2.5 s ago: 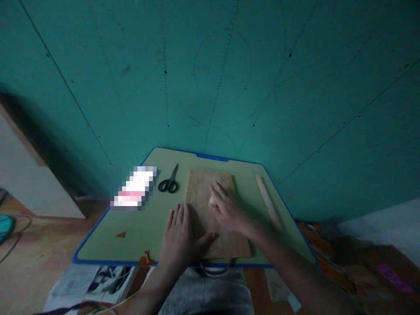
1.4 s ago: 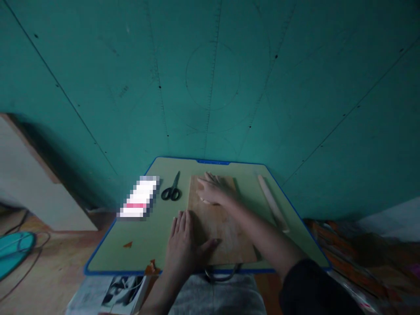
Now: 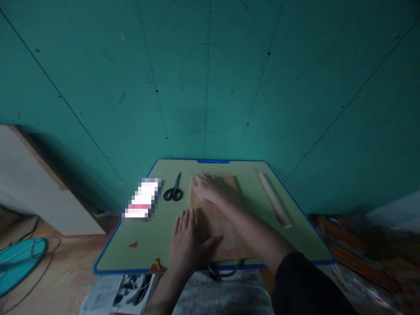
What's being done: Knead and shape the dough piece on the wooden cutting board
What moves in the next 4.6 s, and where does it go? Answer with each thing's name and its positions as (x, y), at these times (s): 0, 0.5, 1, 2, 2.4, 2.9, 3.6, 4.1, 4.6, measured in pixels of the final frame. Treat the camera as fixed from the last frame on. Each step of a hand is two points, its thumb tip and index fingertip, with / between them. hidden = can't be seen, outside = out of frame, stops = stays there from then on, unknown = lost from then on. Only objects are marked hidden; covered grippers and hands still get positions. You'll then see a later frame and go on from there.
pale dough piece: (196, 182) (219, 202) (219, 202) (218, 192) (216, 195) (219, 198) (218, 197) stops
left hand: (215, 234)/(194, 208) (211, 226)/(200, 207) (223, 207)/(220, 200) (215, 191)/(215, 188) (215, 194)/(214, 190) (214, 194)/(216, 193) (219, 200)/(217, 198) stops
right hand: (193, 182)/(197, 178) (223, 195)/(216, 188) (224, 202)/(220, 196) (222, 192)/(219, 187) (215, 200)/(215, 189) (224, 195)/(219, 189) (223, 198)/(218, 191) (216, 204)/(210, 193) (218, 199)/(213, 193)

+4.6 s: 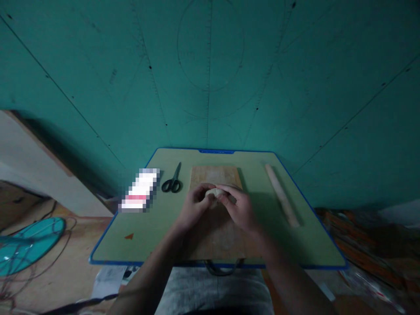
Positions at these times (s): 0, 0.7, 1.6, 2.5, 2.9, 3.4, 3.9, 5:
right hand: (218, 194)/(212, 187) (221, 192)/(217, 189) (223, 189)/(221, 183) (221, 197)/(215, 187) (218, 196)/(215, 188) (222, 192)/(217, 187) (224, 191)/(220, 188) (220, 191)/(220, 184)

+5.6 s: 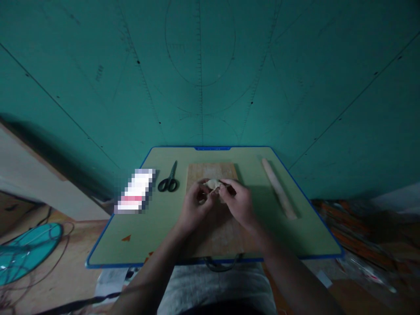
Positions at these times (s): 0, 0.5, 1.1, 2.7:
left hand: (216, 194)/(209, 196) (214, 197)/(209, 191) (213, 191)/(210, 188) (209, 184)/(206, 183)

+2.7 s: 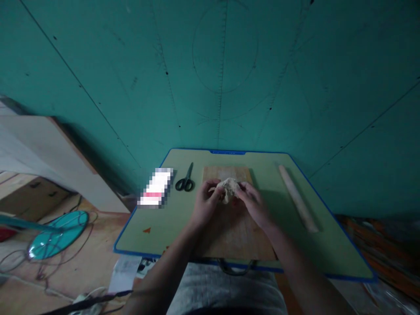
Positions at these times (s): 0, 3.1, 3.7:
pale dough piece: (228, 189) (228, 211) (228, 211)
right hand: (235, 188)/(232, 187) (287, 252)/(256, 243) (266, 238)/(248, 231)

